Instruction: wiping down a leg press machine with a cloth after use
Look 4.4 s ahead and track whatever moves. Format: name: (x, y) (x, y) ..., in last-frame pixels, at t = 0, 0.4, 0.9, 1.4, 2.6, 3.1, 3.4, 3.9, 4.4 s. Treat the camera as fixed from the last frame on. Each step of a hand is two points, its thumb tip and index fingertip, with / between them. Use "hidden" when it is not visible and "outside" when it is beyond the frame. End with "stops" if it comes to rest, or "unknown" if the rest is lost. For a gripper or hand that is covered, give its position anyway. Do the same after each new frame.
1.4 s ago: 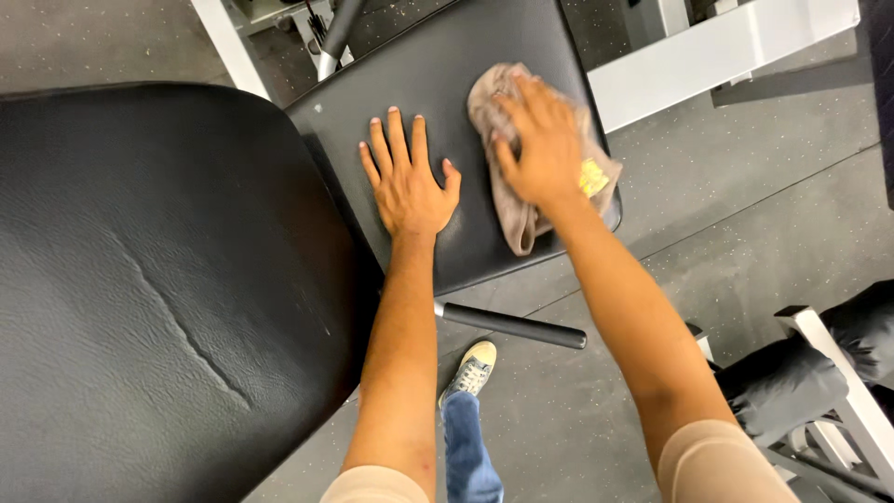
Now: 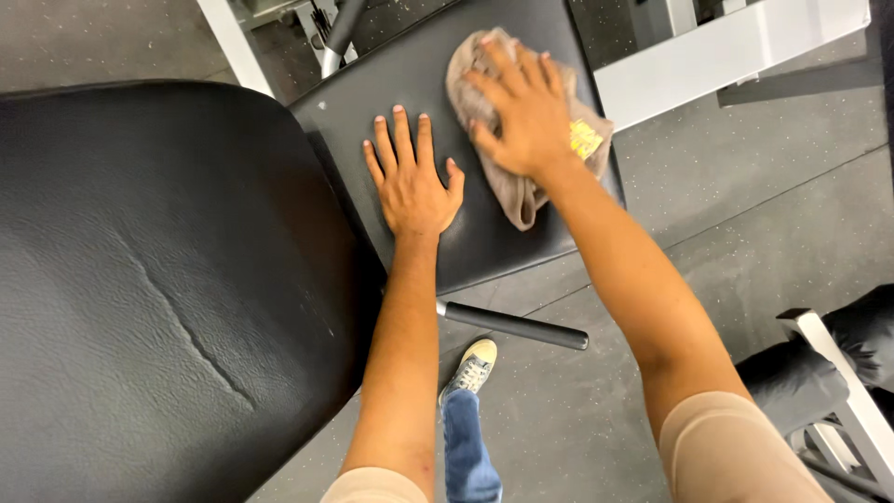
gray-brown cloth with yellow tag: (525, 123) (495, 127) (495, 128) (481, 148) (390, 147) (406, 163) (390, 150) (398, 151) (399, 172)
left hand: (449, 165)/(424, 117) (440, 163)/(411, 113) (431, 175)/(393, 141) (423, 231)/(401, 193) (431, 118)/(395, 80) (450, 144)/(424, 100) (430, 125)/(398, 82) (443, 134)/(410, 93) (445, 156)/(410, 112)
right hand: (471, 119)/(467, 67) (445, 125)/(438, 72) (445, 126)/(434, 78) (426, 150)/(417, 104) (522, 115)/(509, 77) stops

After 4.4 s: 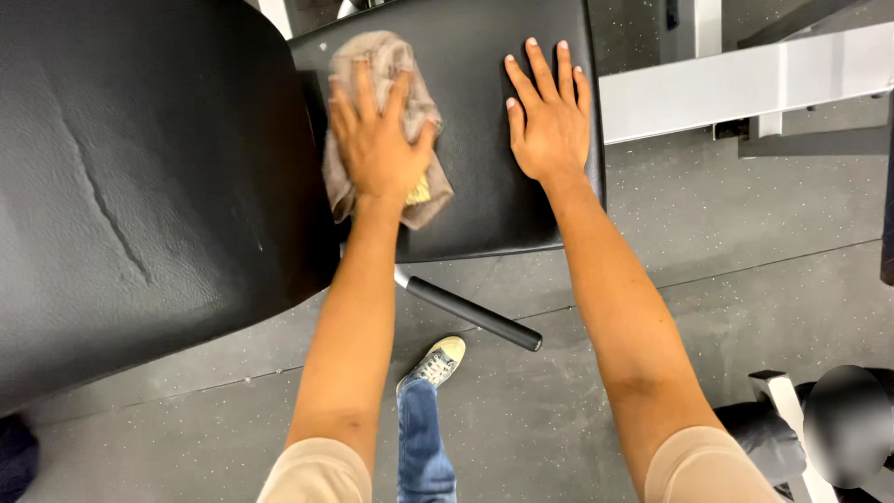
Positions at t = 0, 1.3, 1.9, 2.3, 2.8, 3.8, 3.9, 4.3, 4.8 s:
gray-brown cloth with yellow tag: (384, 131) (388, 181) (410, 196) (408, 188) (415, 203) (414, 214) (399, 211) (418, 212) (415, 215)
left hand: (432, 126)/(405, 74) (435, 179)/(417, 131) (455, 209)/(453, 156) (455, 198)/(450, 144) (459, 218)/(458, 168) (455, 233)/(461, 185) (441, 229)/(441, 178) (458, 235)/(469, 185) (456, 237)/(463, 188)
right hand: (513, 99)/(508, 57) (497, 146)/(512, 97) (497, 147)/(512, 97) (497, 146)/(512, 96) (502, 179)/(520, 133) (505, 178)/(521, 134) stops

